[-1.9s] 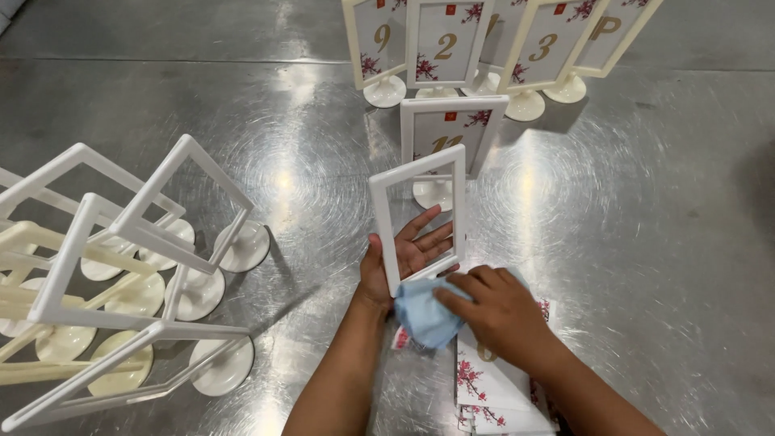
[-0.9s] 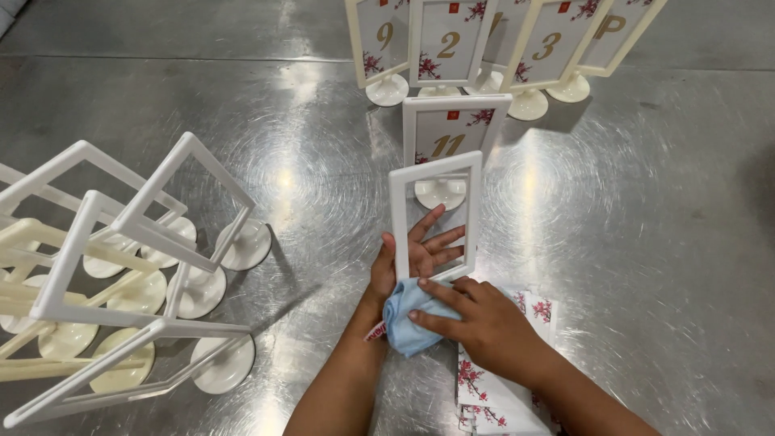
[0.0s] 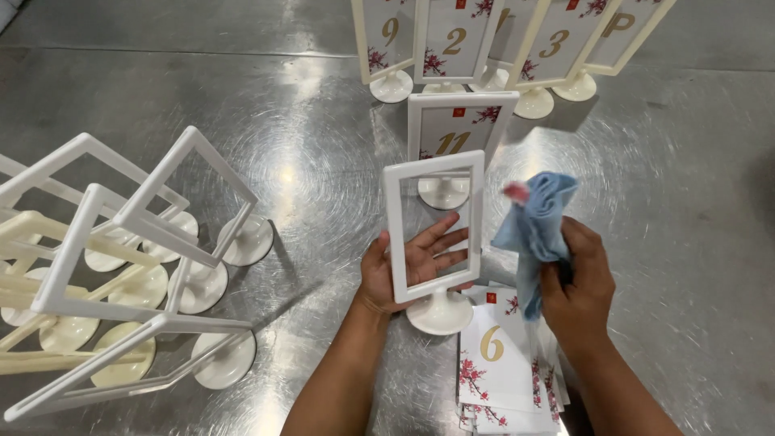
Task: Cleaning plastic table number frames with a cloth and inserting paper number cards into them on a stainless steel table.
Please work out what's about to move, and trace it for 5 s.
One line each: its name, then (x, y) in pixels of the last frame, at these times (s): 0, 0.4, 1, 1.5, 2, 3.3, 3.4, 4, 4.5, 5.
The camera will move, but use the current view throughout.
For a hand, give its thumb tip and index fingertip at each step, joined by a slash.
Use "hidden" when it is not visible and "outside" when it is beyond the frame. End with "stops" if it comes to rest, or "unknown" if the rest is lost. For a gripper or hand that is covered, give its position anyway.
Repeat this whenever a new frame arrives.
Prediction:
empty white plastic sign frame: (435, 230) (433, 231) (432, 234) (439, 239) (444, 238) (454, 268) (451, 257) (445, 230) (457, 242) (461, 253)
light blue cloth: (536, 230) (469, 268) (469, 277) (477, 266) (493, 221) (483, 226) (510, 208) (402, 307) (412, 290) (439, 254)
left hand: (382, 232)/(458, 222) (379, 236)/(454, 223) (373, 237)/(446, 222) (378, 237)/(454, 225) (387, 243)/(448, 221) (414, 268)/(465, 246) (410, 269)/(464, 238) (376, 239)/(457, 211) (397, 234)/(469, 225) (421, 235)/(473, 237)
right hand: (543, 265)/(537, 228) (496, 283)/(470, 267) (496, 287)/(471, 276) (501, 284)/(473, 271) (518, 254)/(499, 216) (492, 240)/(477, 218) (525, 227)/(504, 196) (425, 322)/(390, 308) (437, 307)/(407, 287) (453, 272)/(430, 251)

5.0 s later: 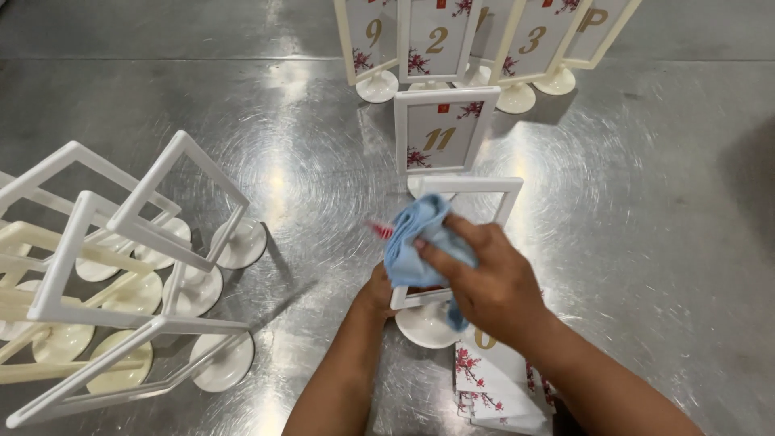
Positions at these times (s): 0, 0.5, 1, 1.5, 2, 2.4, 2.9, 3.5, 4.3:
empty white plastic sign frame: (451, 245) (436, 228) (430, 228) (393, 214) (415, 228) (420, 226) (407, 224) (426, 225) (425, 226)
light blue cloth: (426, 245) (436, 307) (427, 311) (547, 206) (560, 229) (560, 229) (547, 217) (463, 311) (427, 325)
left hand: (410, 229)/(462, 229) (373, 229)/(446, 205) (373, 233)/(445, 211) (342, 234)/(414, 195) (415, 271)/(395, 200) (347, 238)/(413, 190) (351, 230)/(427, 200) (369, 232)/(442, 208) (370, 235)/(445, 212)
right hand: (442, 263)/(418, 243) (461, 317)/(436, 308) (450, 322)/(426, 311) (550, 238)/(551, 195) (450, 304)/(454, 272) (484, 276)/(474, 253) (529, 239)/(566, 197) (491, 300)/(478, 273) (456, 316)/(431, 303)

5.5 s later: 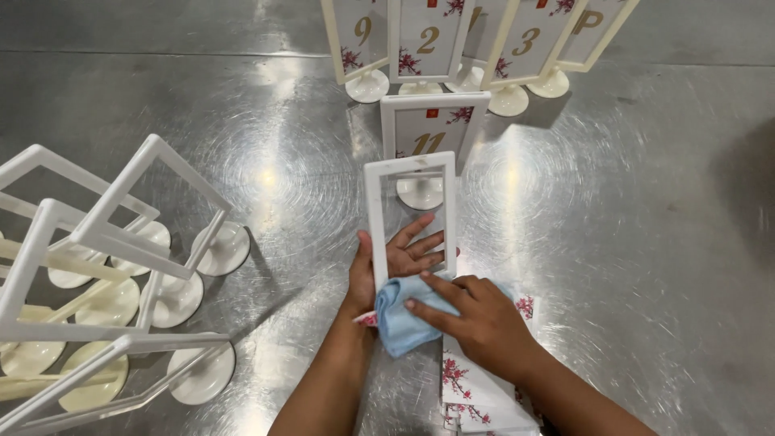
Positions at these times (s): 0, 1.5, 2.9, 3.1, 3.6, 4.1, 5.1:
empty white plastic sign frame: (413, 228) (430, 250) (442, 257) (436, 261) (433, 273) (440, 265) (439, 243)
light blue cloth: (414, 312) (494, 240) (519, 218) (470, 207) (467, 217) (491, 210) (414, 254)
left hand: (357, 228)/(435, 220) (372, 242)/(440, 225) (398, 257)/(449, 231) (407, 265)/(451, 236) (392, 268)/(445, 236) (420, 289)/(442, 224) (376, 237)/(433, 215)
right hand: (447, 315)/(411, 304) (521, 270)/(510, 241) (527, 257)/(529, 216) (497, 242)/(474, 210) (492, 255)/(475, 223) (516, 249)/(503, 207) (430, 268)/(411, 256)

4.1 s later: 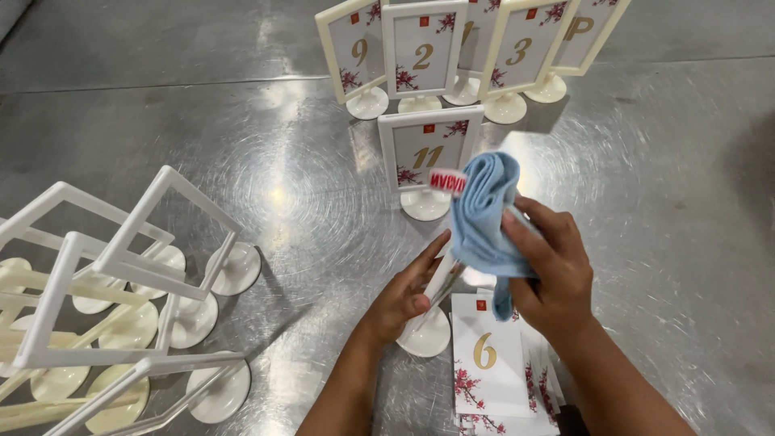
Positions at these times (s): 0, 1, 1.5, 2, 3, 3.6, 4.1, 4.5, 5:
empty white plastic sign frame: (446, 274) (442, 252) (433, 248) (414, 237) (391, 234) (402, 230) (473, 195) (437, 173) (435, 174)
light blue cloth: (490, 218) (417, 264) (403, 303) (404, 321) (512, 235) (567, 238) stops
white frame with number 11 card: (429, 155) (429, 155) (429, 155) (429, 155) (429, 155) (429, 155) (429, 155) (403, 130) (401, 128)
left hand: (425, 298)/(446, 233) (382, 249)/(437, 224) (378, 237)/(438, 215) (364, 239)/(428, 218) (337, 246)/(415, 212) (420, 272)/(384, 209) (440, 264)/(407, 207) (415, 244)/(384, 196) (472, 312)/(463, 276)
right hand: (519, 255)/(503, 214) (435, 277)/(416, 266) (427, 323)/(402, 308) (435, 338)/(402, 329) (544, 253)/(518, 233) (435, 301)/(436, 269) (501, 229)/(507, 217) (475, 224)/(477, 189) (501, 328)/(490, 275)

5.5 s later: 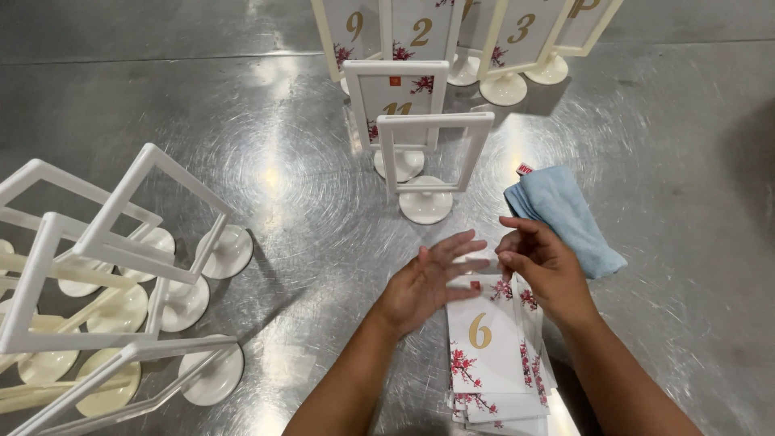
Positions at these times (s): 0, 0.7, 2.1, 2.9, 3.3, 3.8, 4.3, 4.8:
light blue cloth: (566, 222) (553, 210) (441, 287) (470, 247) (457, 260) (460, 263) (467, 253) (483, 239)
clear plastic sheet: (463, 269) (436, 269) (436, 275) (437, 269) (425, 267) (407, 263) (417, 266) (444, 271)
left hand: (424, 247)/(469, 236) (394, 230)/(447, 211) (397, 241)/(464, 223) (394, 235)/(449, 218) (376, 235)/(437, 208) (354, 232)/(415, 198) (362, 233)/(433, 204) (399, 247)/(468, 225)
right hand: (506, 256)/(501, 225) (568, 223)/(571, 192) (475, 308)/(445, 284) (491, 280)/(466, 249) (486, 293)/(456, 266) (488, 296)/(454, 270) (495, 284)/(465, 256) (502, 273)/(479, 243)

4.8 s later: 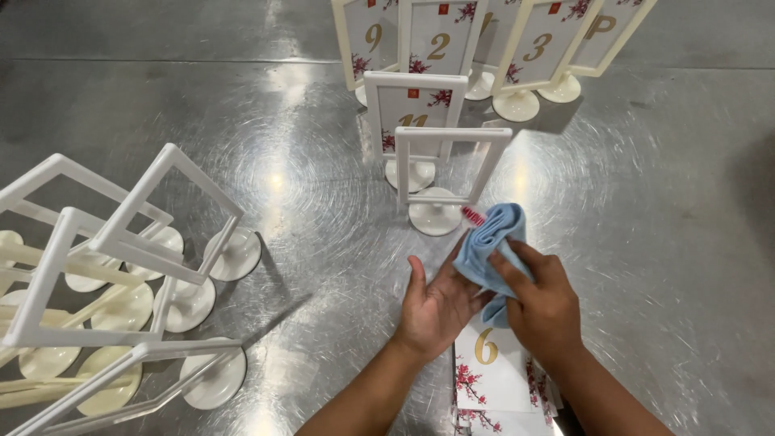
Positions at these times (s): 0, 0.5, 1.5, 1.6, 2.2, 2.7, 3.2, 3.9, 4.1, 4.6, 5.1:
light blue cloth: (493, 252) (509, 251) (493, 259) (462, 285) (440, 300) (436, 305) (442, 297) (493, 253) (538, 225) (561, 241) (561, 241)
clear plastic sheet: (452, 282) (472, 283) (464, 277) (461, 278) (438, 283) (423, 275) (426, 275) (459, 272) (466, 271) (470, 277) (453, 282)
left hand: (408, 256)/(478, 237) (438, 273)/(484, 251) (440, 264)/(483, 253) (430, 258)/(482, 252) (401, 244)/(458, 223) (380, 237)/(435, 210) (381, 241)/(443, 216) (429, 254)/(478, 244) (447, 260)/(474, 240) (453, 264)/(472, 245) (438, 276)/(442, 220)
right hand: (510, 287)/(488, 256) (520, 290)/(508, 254) (508, 290)/(490, 256) (488, 312)/(464, 284) (476, 325)/(443, 305) (475, 327)/(436, 311) (476, 319)/(442, 304) (520, 287)/(498, 249) (553, 269)/(538, 225) (501, 275)/(506, 235) (460, 330)/(448, 293)

